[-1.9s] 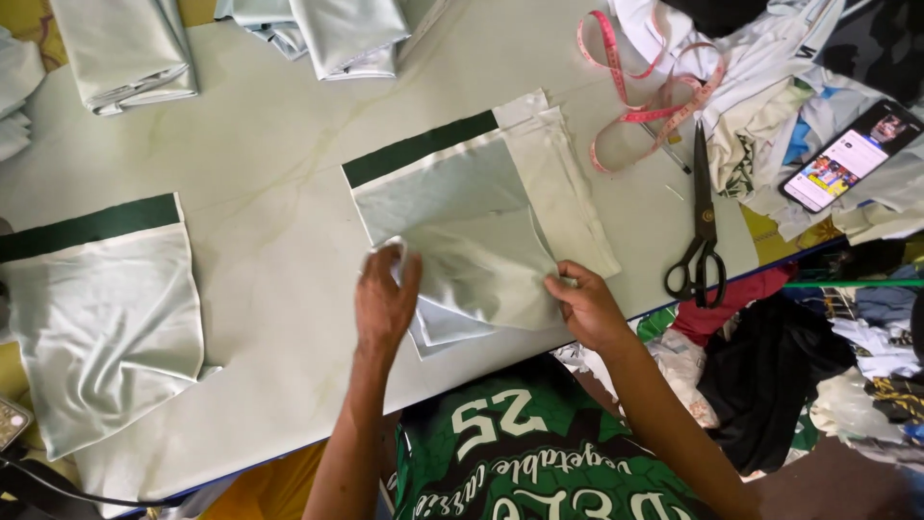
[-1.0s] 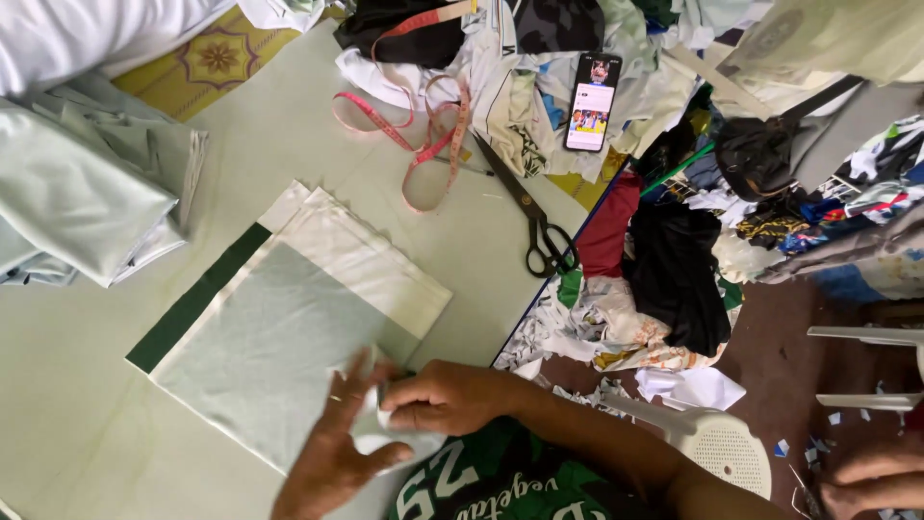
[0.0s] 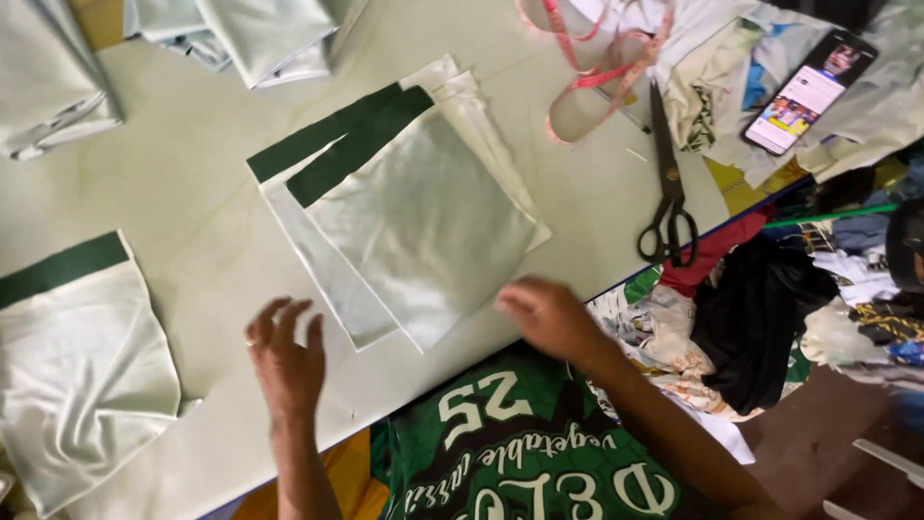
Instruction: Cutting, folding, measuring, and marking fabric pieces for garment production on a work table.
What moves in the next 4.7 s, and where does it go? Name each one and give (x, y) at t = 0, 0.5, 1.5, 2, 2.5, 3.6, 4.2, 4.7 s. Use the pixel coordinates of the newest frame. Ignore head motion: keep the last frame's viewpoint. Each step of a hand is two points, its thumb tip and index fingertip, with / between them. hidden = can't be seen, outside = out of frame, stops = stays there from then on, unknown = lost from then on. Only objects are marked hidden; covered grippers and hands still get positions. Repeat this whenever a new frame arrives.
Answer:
pale grey fabric panel with dark green band: (419, 217) (410, 217) (413, 255) (323, 155) (360, 204) (367, 221) (369, 218) (372, 216)
left hand: (315, 321)/(310, 304) (425, 339)/(415, 342) (374, 366)/(362, 366) (190, 272)/(153, 292) (341, 332)/(325, 329) (352, 352)/(338, 346) (368, 355)/(368, 353) (379, 326)/(366, 316)
right hand: (499, 307)/(498, 299) (527, 240)/(536, 233) (527, 274)/(529, 245) (460, 124)/(468, 96) (480, 237)/(480, 223) (493, 259)/(495, 244) (509, 265)/(502, 259) (511, 262)/(504, 262)

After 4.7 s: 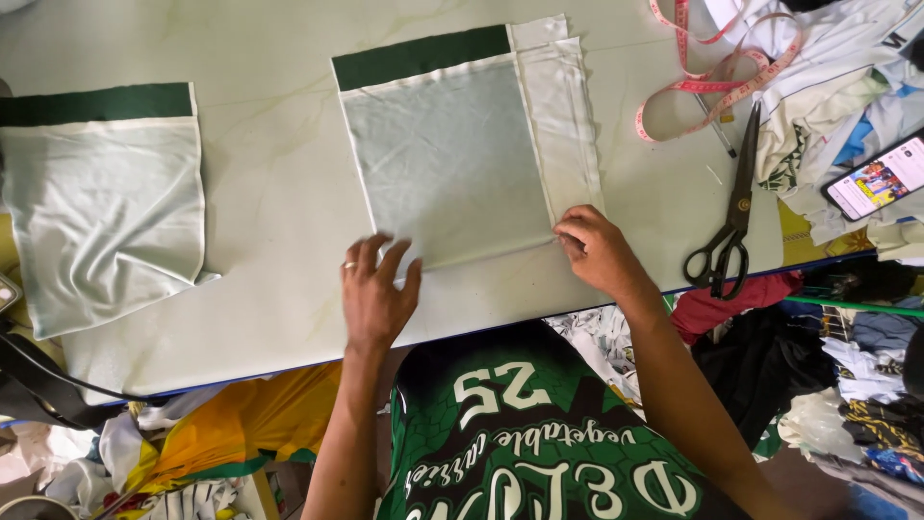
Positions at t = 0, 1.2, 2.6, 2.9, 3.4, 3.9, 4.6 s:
pale grey fabric panel with dark green band: (445, 147) (394, 154) stops
pink measuring tape: (705, 79) (705, 79) (752, 55) (745, 86) (669, 135) (644, 145) (629, 154)
ballpoint pen: (716, 126) (703, 139) (679, 62) (633, 173) (569, 199) (566, 200) (555, 223)
left hand: (418, 257)/(411, 242) (442, 215)/(423, 166) (673, 267)/(677, 236) (571, 213)/(543, 158) (386, 352)/(390, 279) unknown
right hand: (561, 239)/(555, 237) (690, 185)/(700, 168) (663, 79)/(662, 62) (578, 185)/(579, 164) (561, 213)/(569, 213) (553, 209)/(578, 217) (549, 237)/(553, 226)

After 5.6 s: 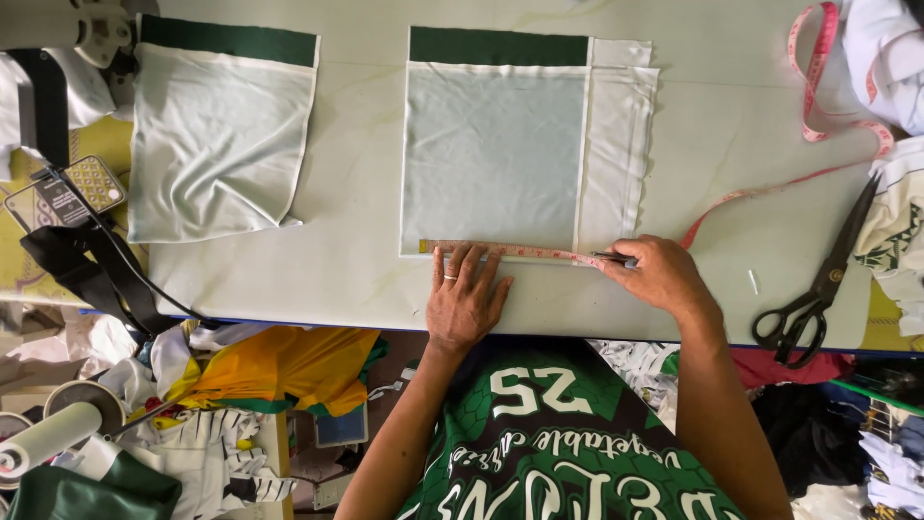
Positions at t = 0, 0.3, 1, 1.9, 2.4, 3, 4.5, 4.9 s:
pink measuring tape: (729, 198) (739, 195) (751, 193) (746, 195) stops
ballpoint pen: (615, 259) (615, 253) (649, 248) (601, 304) (603, 303) (602, 306) (588, 310) (587, 306)
left hand: (509, 276)/(497, 252) (511, 275)/(501, 251) (554, 294)/(549, 252) (563, 303)/(548, 253) (552, 298)/(547, 260) (549, 297)/(550, 260) (538, 296)/(547, 267) (542, 292)/(550, 258)
right hand: (601, 269)/(606, 260) (601, 261)/(611, 256) (635, 251)/(648, 208) (584, 284)/(579, 269) (586, 282)/(579, 270) (581, 282)/(578, 273) (581, 288)/(572, 265) (577, 289)/(571, 268)

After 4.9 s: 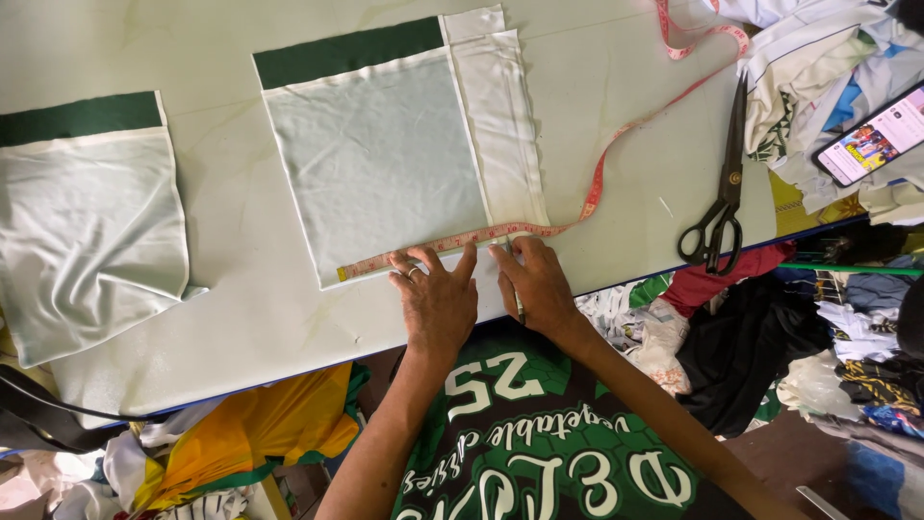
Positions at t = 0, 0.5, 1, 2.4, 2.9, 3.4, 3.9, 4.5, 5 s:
pink measuring tape: (621, 131) (620, 132) (621, 131) (620, 133) (614, 170) (601, 193) stops
ballpoint pen: (515, 283) (515, 284) (514, 283) (526, 234) (552, 250) (527, 250) (522, 252) stops
left hand: (470, 282)/(467, 248) (469, 282)/(468, 245) (468, 280)/(467, 245) (442, 268)/(449, 234) (426, 217)/(418, 214) (430, 168)/(415, 145) (434, 175)/(411, 144) stops
right hand: (501, 269)/(489, 250) (500, 267)/(487, 250) (498, 269)/(488, 252) (539, 231)/(529, 218) (532, 256)/(534, 247) (503, 267)/(501, 260) (498, 269)/(496, 264) stops

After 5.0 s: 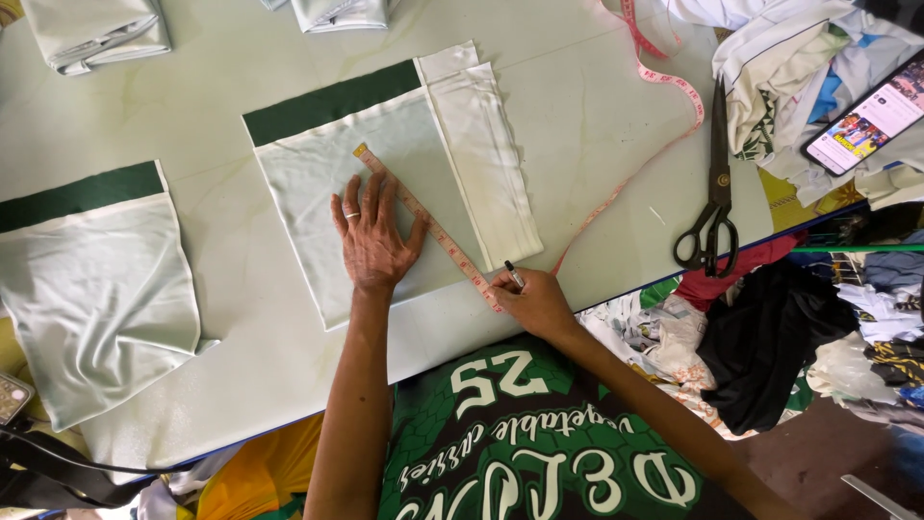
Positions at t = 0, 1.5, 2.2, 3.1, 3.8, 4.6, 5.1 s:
ballpoint pen: (514, 276) (510, 289) (508, 290) (503, 298) (501, 299) (481, 220) (463, 222)
left hand: (423, 214)/(395, 182) (429, 219)/(398, 189) (427, 220)/(397, 189) (427, 219)/(396, 189) (433, 225)/(395, 188) stops
right hand: (495, 293)/(491, 287) (498, 297)/(492, 288) (496, 297)/(491, 282) (499, 300)/(480, 280) (500, 303)/(476, 279) (452, 218)/(447, 211) (434, 220)/(433, 214)

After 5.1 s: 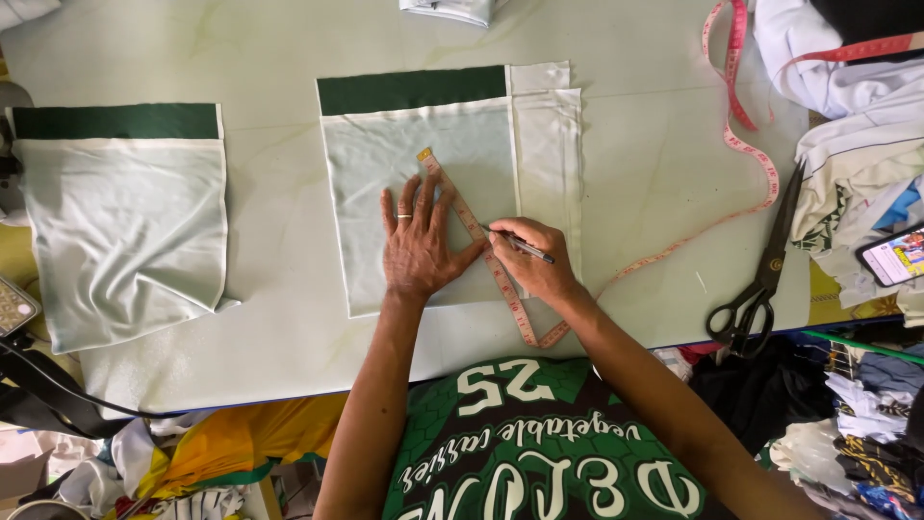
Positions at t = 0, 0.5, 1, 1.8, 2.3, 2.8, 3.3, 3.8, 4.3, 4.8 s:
pink measuring tape: (635, 266) (639, 262) (642, 259) (642, 257) (642, 258) (642, 260) (597, 301) (537, 316) stops
ballpoint pen: (520, 244) (492, 194) (474, 163) (468, 154) (469, 153) (506, 187) (508, 366) (411, 395) (401, 390) (397, 324)
left hand: (488, 241)/(454, 190) (489, 241)/(453, 189) (489, 242)/(453, 189) (487, 241)/(452, 189) (487, 242)/(452, 189) (487, 243)/(452, 191) (442, 248)/(421, 214) (362, 266)/(357, 246) stops
right hand: (491, 234)/(491, 229) (464, 189)/(464, 183) (443, 157)/(444, 156) (439, 149)/(436, 143) (439, 147)/(434, 140) (476, 171)/(468, 160) (472, 355)/(472, 338) (385, 390)/(381, 373) (374, 385)/(369, 371) (372, 311)/(373, 299)

